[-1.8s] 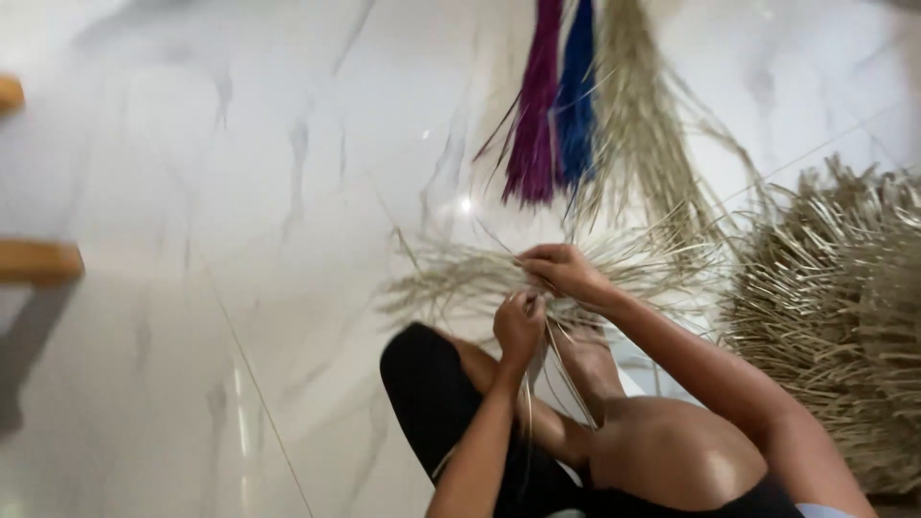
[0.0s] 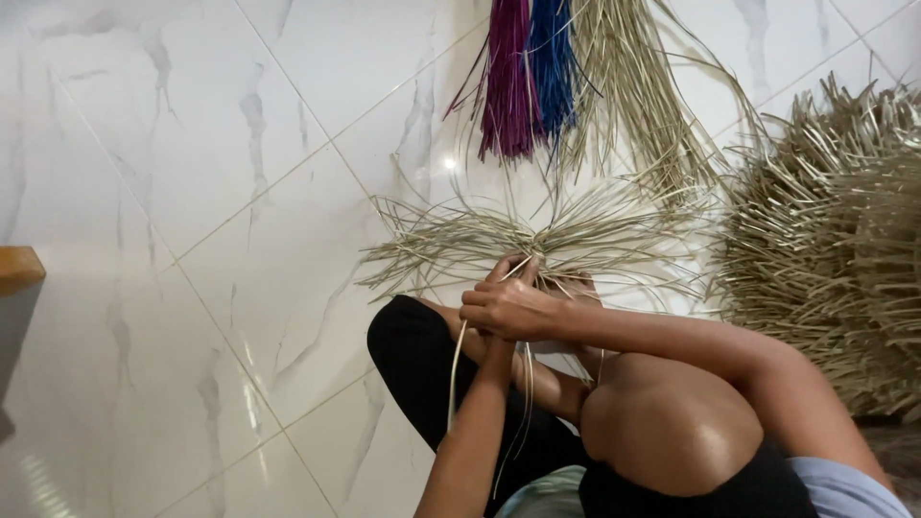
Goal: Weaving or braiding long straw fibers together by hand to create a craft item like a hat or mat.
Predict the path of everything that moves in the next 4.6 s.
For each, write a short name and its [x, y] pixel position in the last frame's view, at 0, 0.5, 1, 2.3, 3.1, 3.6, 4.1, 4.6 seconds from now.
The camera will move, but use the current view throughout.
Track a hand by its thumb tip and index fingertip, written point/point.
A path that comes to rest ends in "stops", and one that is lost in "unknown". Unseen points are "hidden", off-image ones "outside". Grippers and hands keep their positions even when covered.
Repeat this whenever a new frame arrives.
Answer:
left hand: [484, 285]/[494, 287] [516, 263]/[522, 274] [521, 265]/[522, 261] [521, 261]/[521, 260] [518, 258]/[514, 257] [523, 257]/[515, 257] stops
right hand: [477, 281]/[488, 274] [500, 264]/[501, 252] [516, 250]/[519, 245] [519, 238]/[521, 235] [531, 266]/[530, 259] [512, 239]/[517, 235] [523, 256]/[520, 252] [534, 260]/[533, 255]

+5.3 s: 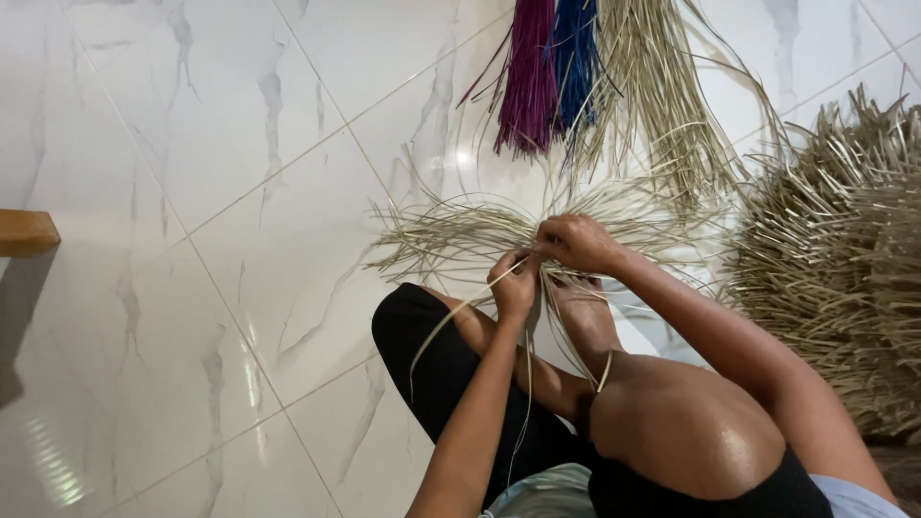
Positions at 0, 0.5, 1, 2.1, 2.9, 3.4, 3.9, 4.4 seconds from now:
left hand: [538, 252]/[533, 255] [492, 264]/[504, 265] [533, 253]/[532, 256] [540, 251]/[540, 251] [545, 249]/[543, 248] [549, 253]/[544, 252] [541, 249]/[540, 251] [535, 244]/[535, 247]
right hand: [539, 252]/[545, 245] [472, 342]/[467, 337] [521, 249]/[521, 239] [563, 263]/[565, 259] [559, 254]/[569, 256] [533, 230]/[539, 245] [558, 249]/[565, 242] [575, 295]/[555, 276]

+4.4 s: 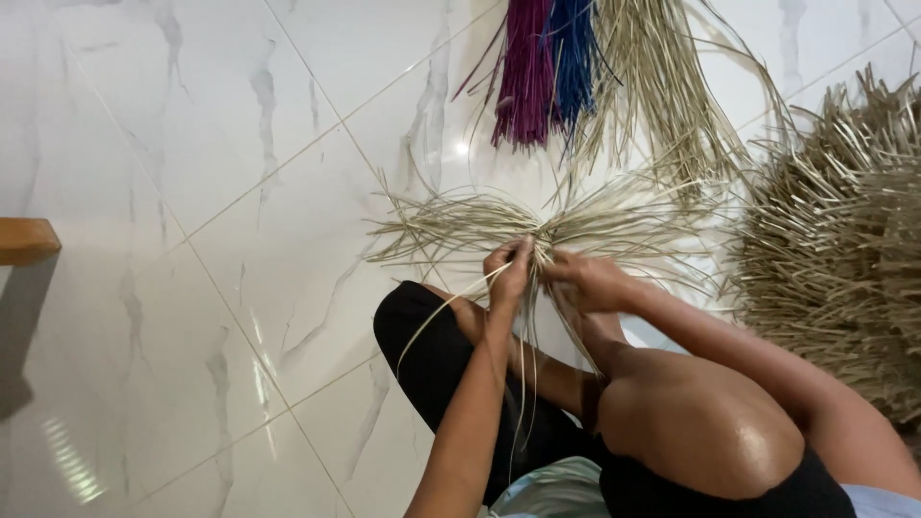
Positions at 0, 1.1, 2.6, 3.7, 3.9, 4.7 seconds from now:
partly woven straw piece: [541, 242] [514, 245] [504, 185] [513, 295] [469, 306] [431, 337]
left hand: [527, 241]/[527, 244] [513, 255]/[508, 263] [507, 206]/[485, 198] [283, 147]/[296, 159] [299, 211]/[254, 252] [427, 358]/[411, 344]
right hand: [569, 291]/[548, 273] [522, 256]/[515, 249] [516, 220]/[519, 167] [652, 389]/[637, 348] [583, 392]/[575, 361] [514, 403]/[502, 384]

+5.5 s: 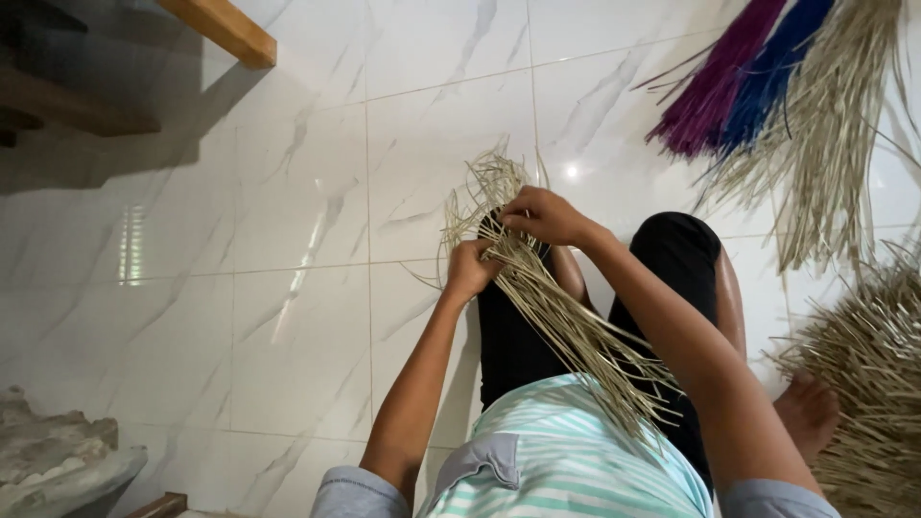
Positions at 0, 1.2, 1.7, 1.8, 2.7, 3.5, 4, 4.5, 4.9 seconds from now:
partly woven straw piece: [511, 250] [503, 256] [506, 258] [506, 256] [509, 252] [501, 248] [504, 249] [504, 243] [514, 224]
left hand: [499, 264]/[502, 251] [496, 268]/[494, 258] [495, 270]/[496, 253] [495, 268]/[495, 253] [502, 265]/[498, 249] [500, 256]/[486, 246] [510, 255]/[498, 244] [506, 245]/[496, 239] [496, 237]/[495, 231]
right hand: [507, 227]/[505, 221] [514, 220]/[516, 212] [518, 241]/[518, 233] [517, 242]/[519, 233] [544, 254]/[544, 242] [518, 243]/[518, 231] [529, 230]/[527, 234] [532, 252]/[532, 242] [533, 246]/[533, 247]

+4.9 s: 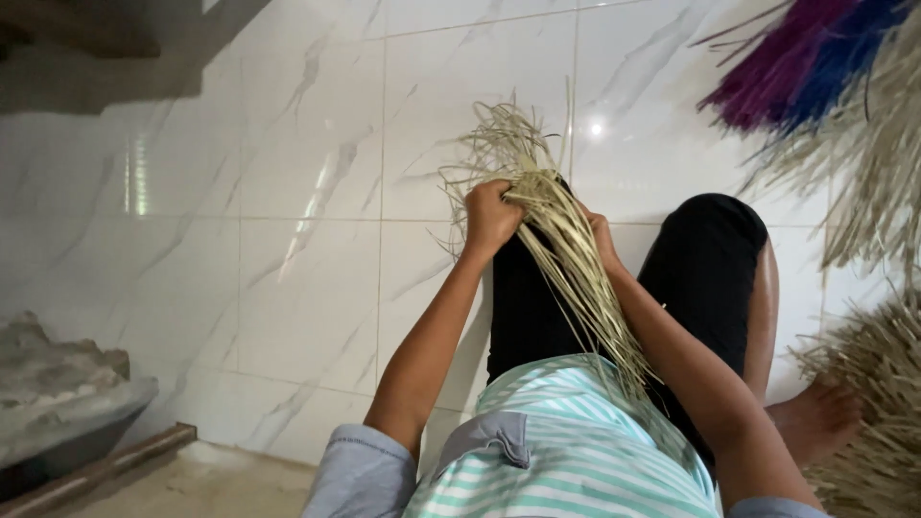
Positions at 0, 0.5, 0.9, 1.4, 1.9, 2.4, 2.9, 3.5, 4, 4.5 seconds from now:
partly woven straw piece: [538, 197] [534, 194] [531, 196] [532, 195] [517, 199] [500, 205] [502, 202] [489, 207] [484, 210] [493, 210]
left hand: [518, 209]/[517, 203] [520, 204]/[522, 196] [520, 205]/[522, 195] [519, 205]/[518, 193] [484, 208]/[478, 192] [481, 212]/[482, 203] [498, 199]/[495, 195] [442, 172]/[439, 165] [445, 191]/[422, 196] [486, 204]/[484, 208]
right hand: [555, 222]/[556, 225] [557, 213]/[562, 237] [533, 225]/[542, 236] [571, 206]/[551, 207] [578, 170]/[574, 156] [506, 206]/[480, 199] [515, 206]/[502, 201] [517, 211]/[497, 208] [505, 208]/[487, 207] [500, 203]/[489, 213]

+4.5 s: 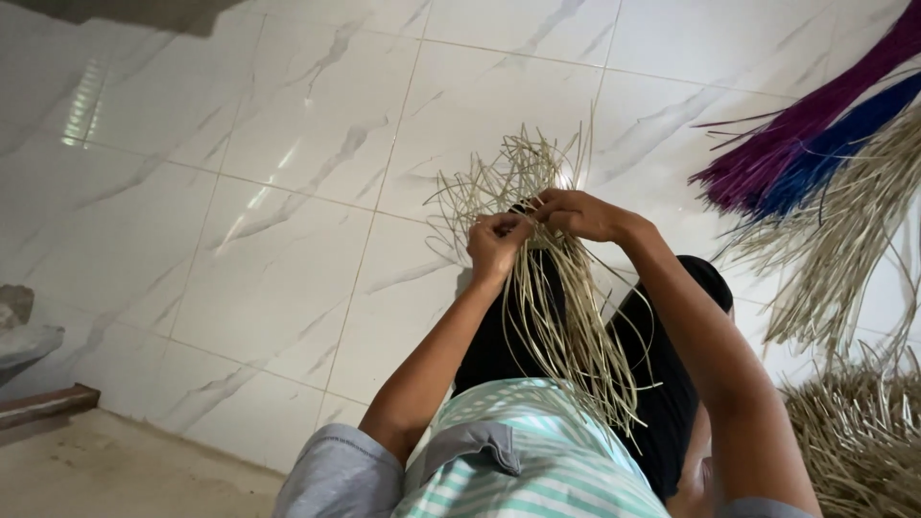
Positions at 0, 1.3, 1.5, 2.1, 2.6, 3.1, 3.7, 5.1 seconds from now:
partly woven straw piece: [538, 229] [536, 226] [532, 226] [539, 224] [544, 225] [551, 220] [548, 218] [597, 224]
left hand: [531, 222]/[526, 225] [526, 219]/[520, 221] [516, 213]/[506, 214] [516, 231]/[511, 232] [523, 234]/[513, 237] [532, 244]/[524, 238] [526, 247]/[516, 247] [605, 296]/[611, 289]
right hand: [554, 224]/[535, 231] [552, 234]/[544, 233] [542, 245]/[539, 236] [545, 248]/[540, 233] [554, 236]/[550, 229] [563, 234]/[560, 225] [566, 239]/[555, 226] [606, 262]/[609, 248]

